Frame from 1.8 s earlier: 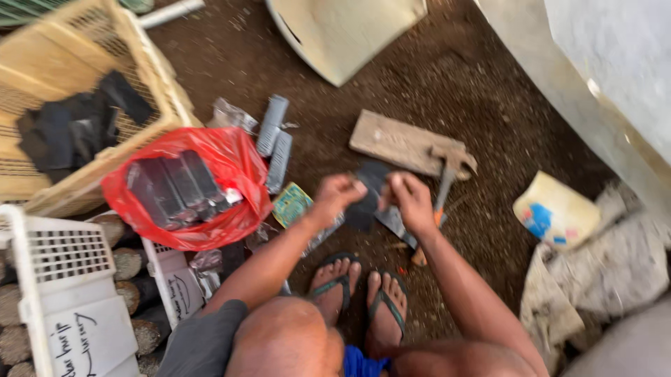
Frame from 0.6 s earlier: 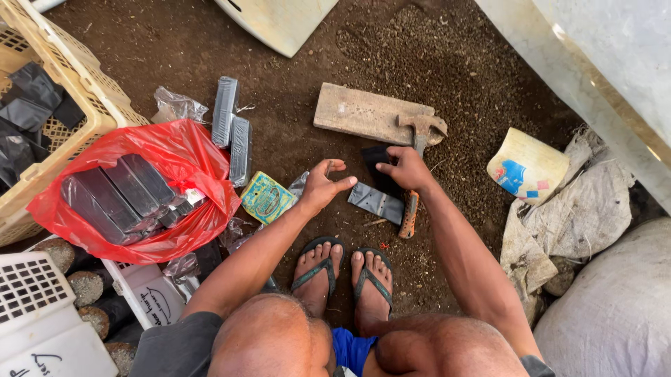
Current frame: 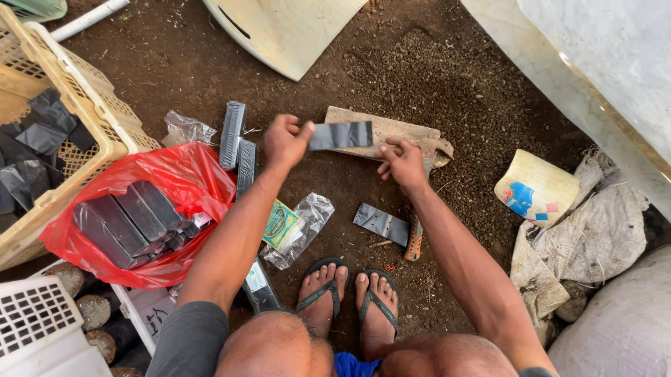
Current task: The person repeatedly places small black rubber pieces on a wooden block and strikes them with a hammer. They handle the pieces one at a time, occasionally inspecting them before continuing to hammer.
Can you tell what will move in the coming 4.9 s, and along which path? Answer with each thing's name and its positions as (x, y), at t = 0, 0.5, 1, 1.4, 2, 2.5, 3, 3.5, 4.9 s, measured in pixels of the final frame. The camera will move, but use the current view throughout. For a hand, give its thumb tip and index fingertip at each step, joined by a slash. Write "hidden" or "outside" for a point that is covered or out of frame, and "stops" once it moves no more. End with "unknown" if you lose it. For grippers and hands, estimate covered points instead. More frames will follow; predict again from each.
claw hammer with orange grip: (423, 183) (423, 183) (423, 183) (418, 178) (403, 144) (389, 150) (415, 160) (420, 178) (420, 178)
small black rubber piece: (340, 135) (339, 122) (339, 121) (335, 127) (334, 131) (331, 133) (335, 114) (368, 184) hidden
small black rubber piece: (382, 224) (382, 224) (382, 224) (382, 224) (382, 224) (382, 224) (382, 224) (382, 224) (362, 200)
thin metal nail punch: hidden (353, 111) (353, 109) (355, 117) (358, 123) (354, 126) (316, 96) hidden (329, 206)
left hand: (309, 133)/(299, 124) (356, 110)/(356, 105) (355, 110)/(356, 106) (358, 120)/(358, 113) (353, 126)/(356, 118) (351, 128)/(355, 121) (323, 104)/(331, 104) (357, 151)/(364, 156) (343, 202)/(339, 190)
right hand: (384, 151)/(384, 145) (426, 168)/(424, 170) (426, 175)/(425, 176) (409, 187)/(419, 191) (401, 153)/(408, 155) (385, 153)/(398, 158) (408, 166)/(410, 179) (378, 177)/(381, 167) (366, 197)/(365, 194)

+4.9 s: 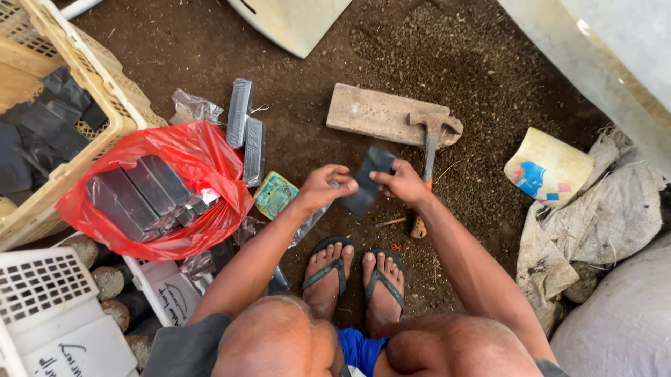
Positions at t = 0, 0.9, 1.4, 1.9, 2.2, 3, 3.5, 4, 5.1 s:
claw hammer with orange grip: (428, 165) (428, 165) (428, 165) (428, 165) (426, 161) (421, 103) (421, 104) (399, 125) (423, 180)
small black rubber piece: (368, 180) (346, 104) (343, 102) (342, 100) (342, 101) (339, 104) (338, 105) (337, 112) (367, 207)
thin metal nail punch: (335, 184) (349, 78) (356, 82) (359, 80) (363, 84) (364, 87) (363, 89) (362, 98) (336, 158)
left hand: (349, 181)/(345, 169) (353, 81)/(356, 80) (359, 85)/(360, 80) (364, 86)/(361, 80) (365, 90)/(362, 79) (361, 94)/(362, 85) (359, 96)/(361, 87) (357, 97)/(360, 92) (344, 161)/(350, 167)
right hand: (372, 176)/(372, 174) (425, 144)/(424, 149) (425, 150)/(424, 154) (424, 153)/(425, 157) (415, 167)/(430, 170) (413, 109)/(419, 120) (410, 110)/(415, 119) (398, 129)/(408, 138) (365, 212)/(383, 210)

